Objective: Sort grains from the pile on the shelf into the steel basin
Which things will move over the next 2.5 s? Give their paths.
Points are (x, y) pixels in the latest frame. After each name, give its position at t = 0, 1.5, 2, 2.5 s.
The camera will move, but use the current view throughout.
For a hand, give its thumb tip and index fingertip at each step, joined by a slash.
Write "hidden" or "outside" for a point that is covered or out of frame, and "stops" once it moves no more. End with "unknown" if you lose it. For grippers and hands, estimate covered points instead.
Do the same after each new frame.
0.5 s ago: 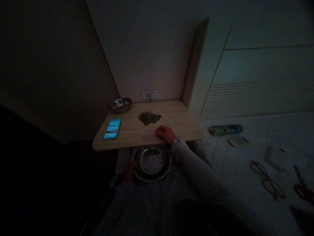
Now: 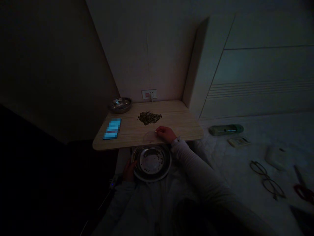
clear plastic scraper: (150, 136) (150, 138) (151, 134) (155, 122)
right hand: (157, 134)/(156, 133) (157, 134)/(155, 135) (159, 132)/(158, 132) (164, 122)/(163, 122)

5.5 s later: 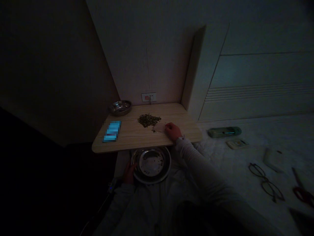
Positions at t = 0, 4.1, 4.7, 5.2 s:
clear plastic scraper: (159, 128) (165, 131) (166, 130) (168, 122)
small bunch of green grains: (154, 130) (152, 137) stops
right hand: (167, 129)/(165, 127) (172, 133)/(171, 132) (174, 129)/(173, 128) (174, 123)/(174, 122)

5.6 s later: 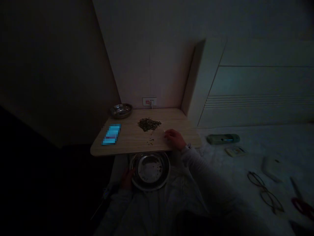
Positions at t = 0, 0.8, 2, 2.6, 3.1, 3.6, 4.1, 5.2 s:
clear plastic scraper: (158, 134) (158, 141) (159, 142) (158, 141) (157, 141) (157, 142) (162, 141) (163, 143)
right hand: (166, 135)/(166, 134) (166, 141)/(165, 140) (166, 142)/(166, 141) (166, 141)/(165, 139) (165, 141)/(164, 140) (165, 142)/(164, 141) (170, 139)/(169, 139) (170, 141)/(170, 142)

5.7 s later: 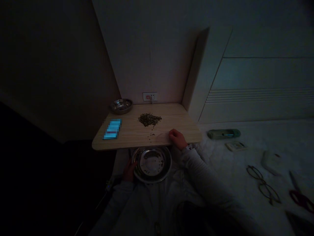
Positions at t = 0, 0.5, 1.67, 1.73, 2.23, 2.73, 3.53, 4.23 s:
clear plastic scraper: (163, 137) (158, 133) (156, 137) (156, 137) (156, 137) (156, 137) (153, 140) (161, 134)
right hand: (170, 136)/(170, 136) (165, 131)/(164, 132) (164, 134)/(163, 135) (164, 134)/(163, 135) (163, 134)/(163, 135) (163, 135)/(162, 136) (160, 139)/(161, 139) (169, 134)/(170, 135)

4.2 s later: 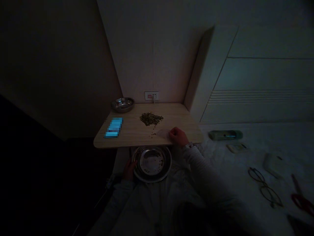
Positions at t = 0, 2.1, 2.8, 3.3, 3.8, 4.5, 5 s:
left hand: (136, 160)/(136, 157) (136, 160)/(136, 157) (136, 160)/(136, 157) (135, 161)/(135, 158) (137, 163)/(139, 161) (142, 167)/(143, 163) (141, 164)/(143, 163)
right hand: (170, 133)/(171, 134) (166, 132)/(165, 132) stops

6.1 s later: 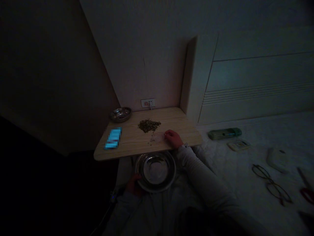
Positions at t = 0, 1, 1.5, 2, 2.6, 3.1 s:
clear plastic scraper: (158, 138) (152, 139) (152, 140) (152, 141) (152, 143) (156, 135)
right hand: (165, 135)/(165, 136) (159, 137)/(158, 138) (159, 138)/(158, 139) (158, 139)/(158, 140) (159, 140)/(158, 141) (163, 133)/(163, 133)

